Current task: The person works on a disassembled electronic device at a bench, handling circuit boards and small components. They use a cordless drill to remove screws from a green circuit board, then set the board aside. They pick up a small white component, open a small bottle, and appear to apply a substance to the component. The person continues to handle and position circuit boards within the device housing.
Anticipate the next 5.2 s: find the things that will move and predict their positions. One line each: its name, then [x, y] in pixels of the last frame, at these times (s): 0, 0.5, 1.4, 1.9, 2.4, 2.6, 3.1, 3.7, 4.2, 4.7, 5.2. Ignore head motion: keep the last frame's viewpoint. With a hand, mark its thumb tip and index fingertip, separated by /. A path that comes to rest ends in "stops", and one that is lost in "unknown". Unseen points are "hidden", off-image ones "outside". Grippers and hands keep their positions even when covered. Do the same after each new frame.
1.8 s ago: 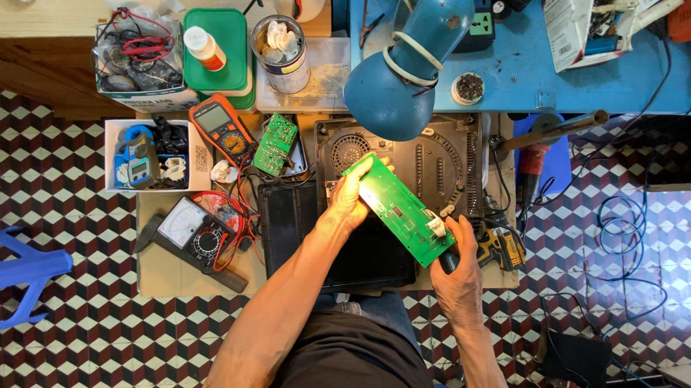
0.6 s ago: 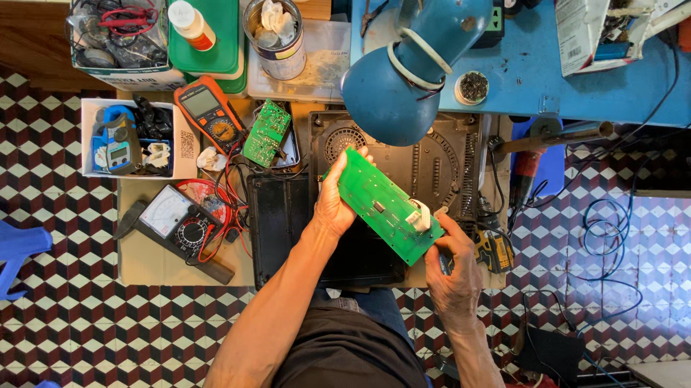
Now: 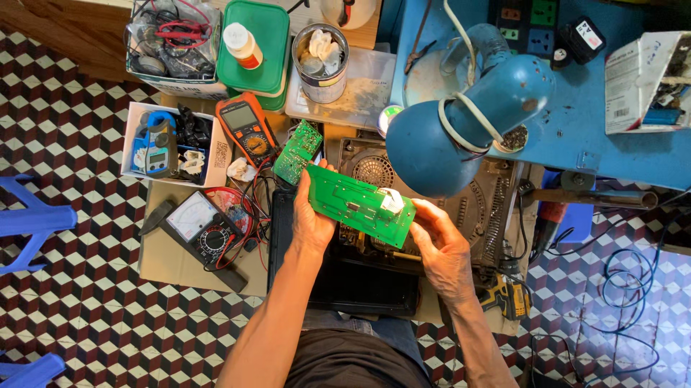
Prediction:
long green and tan circuit board: [360, 206] [364, 205] [319, 245] [305, 258] stops
left hand: [303, 170]/[318, 162] [312, 170]/[314, 162] [262, 237]/[263, 229] [265, 243]/[254, 224] [399, 242]/[398, 233] [400, 237]/[395, 234] [404, 233]/[398, 230] [403, 229]/[401, 232] [372, 250]/[381, 243] [393, 250]/[405, 253] [408, 271]/[406, 288]
right hand: [413, 226]/[414, 202] [414, 226]/[415, 209] [378, 284]/[367, 276] [422, 249]/[429, 241] [443, 241]/[446, 241] [445, 234]/[448, 224] [440, 223]/[444, 223] [442, 240]/[442, 233] [441, 231]/[441, 233] [388, 284]/[388, 273] [410, 301]/[416, 290]

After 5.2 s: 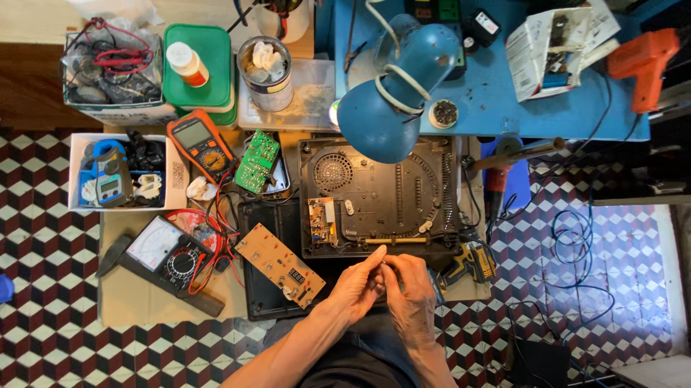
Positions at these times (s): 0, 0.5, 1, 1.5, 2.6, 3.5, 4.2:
left hand: [378, 249]/[380, 266] [342, 250]/[349, 239] [335, 256]/[342, 249] [354, 242]/[356, 232] [242, 268]/[242, 250] [393, 274]/[394, 258] [368, 244]/[358, 229]
right hand: [385, 269]/[388, 258] [478, 125]/[480, 121] [483, 70]/[489, 61] [426, 172]/[413, 176] [341, 217]/[316, 217] [475, 221]/[466, 215] [461, 158]/[447, 160]

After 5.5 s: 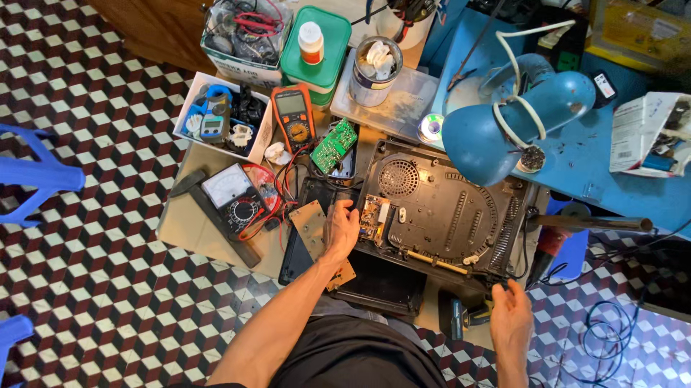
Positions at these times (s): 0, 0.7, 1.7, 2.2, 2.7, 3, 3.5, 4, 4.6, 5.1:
black plastic device housing: [443, 212] [421, 212] [410, 211] [412, 211] [413, 207] [415, 209] [416, 202] stops
tiny dark component: hidden hidden hidden hidden hidden [420, 229] [419, 235] [406, 233] [408, 233] [410, 229]
left hand: [360, 204]/[351, 195] [338, 227]/[337, 224] [337, 232]/[335, 226] [335, 225]/[333, 214] [334, 223]/[333, 213] [342, 216]/[328, 200] [413, 237]/[419, 228] [401, 229]/[401, 228] [404, 226]/[405, 230] [405, 219]/[407, 221]
right hand: [496, 287]/[510, 282] [475, 261]/[472, 253] [392, 232]/[397, 222] [401, 235]/[401, 237] [396, 225]/[394, 227] [427, 232]/[420, 229] [429, 238]/[424, 232] [415, 236]/[413, 228] [413, 233]/[413, 228] [421, 228]/[414, 222]

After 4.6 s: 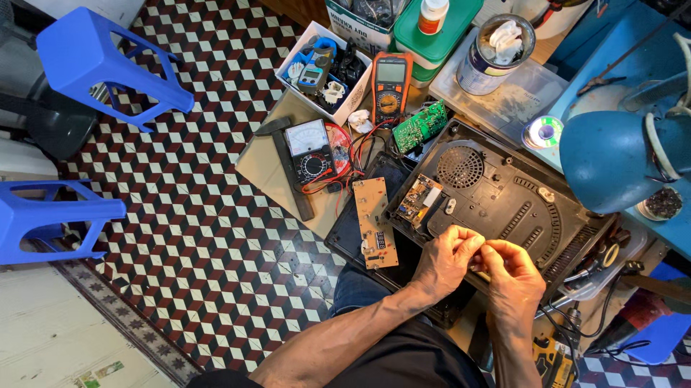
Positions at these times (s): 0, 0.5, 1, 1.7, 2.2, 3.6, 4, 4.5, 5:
left hand: [478, 239]/[477, 243] [483, 232]/[483, 235] [482, 234]/[483, 237] [482, 236]/[485, 239] [488, 242]/[489, 242] [454, 245]/[459, 249] [392, 223]/[398, 218] [354, 154]/[356, 154] [354, 164]/[357, 159]
right hand: [487, 250]/[487, 245] [498, 248]/[492, 238] [498, 251]/[497, 242] [499, 256]/[497, 245] [498, 253]/[495, 246] [474, 266]/[476, 261] [419, 246]/[422, 237] [443, 311]/[445, 296] [499, 335]/[493, 327]

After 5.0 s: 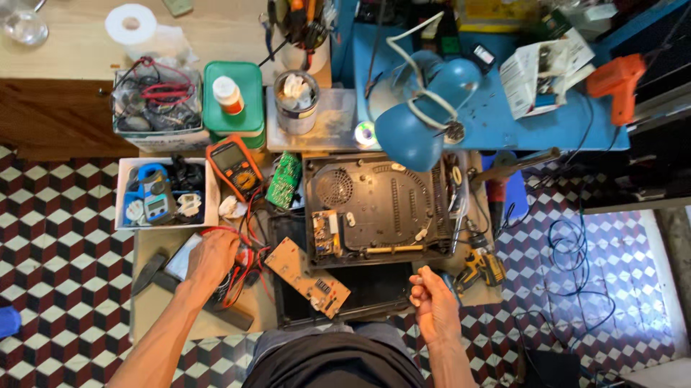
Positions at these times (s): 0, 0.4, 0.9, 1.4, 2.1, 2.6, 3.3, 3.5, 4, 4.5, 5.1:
small white bottle with orange label: [228, 96] [228, 96] [228, 96] [228, 96] [228, 96] [228, 96] [277, 156] [362, 229] [445, 252] [441, 244] [449, 239]
left hand: [240, 239]/[239, 234] [313, 278]/[310, 269] [318, 297]/[315, 289] [354, 246]/[354, 257] [414, 256]/[413, 258] [322, 207]/[309, 206] [290, 168]/[279, 142] [362, 237]/[366, 210] [447, 259]/[438, 237] [451, 258]/[432, 227] [454, 259]/[445, 232]
right hand: [428, 271]/[421, 269] [465, 161]/[463, 155] [482, 97]/[491, 81] [453, 198]/[454, 188] [412, 168]/[412, 155] [333, 233]/[321, 220] [362, 234]/[359, 215] [379, 230]/[371, 203] [440, 234]/[431, 225] [435, 225]/[425, 215] [447, 236]/[447, 221]

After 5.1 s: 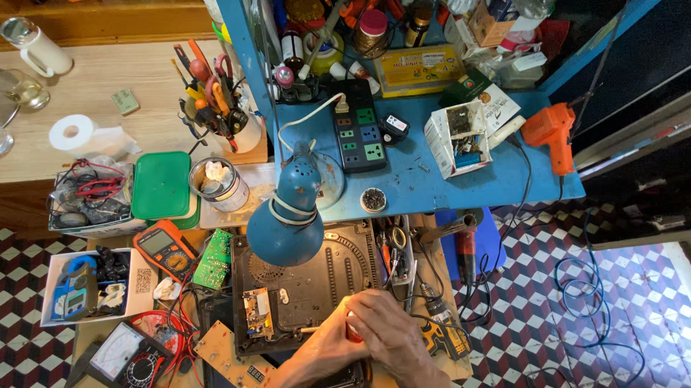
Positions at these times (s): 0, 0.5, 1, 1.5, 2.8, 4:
small white bottle with orange label: [354, 327] [339, 315] [348, 315] [351, 302] [361, 260] [355, 262]
left hand: [376, 342]/[373, 307] [361, 337]/[363, 299] [359, 328]/[351, 298] [368, 320]/[351, 273] [377, 273]/[357, 233] [370, 275]/[349, 238]
right hand: [355, 322]/[355, 304] [342, 307]/[346, 288] [376, 244]/[373, 246] [411, 190]/[418, 186] [372, 256]/[373, 252] [402, 200]/[396, 187]

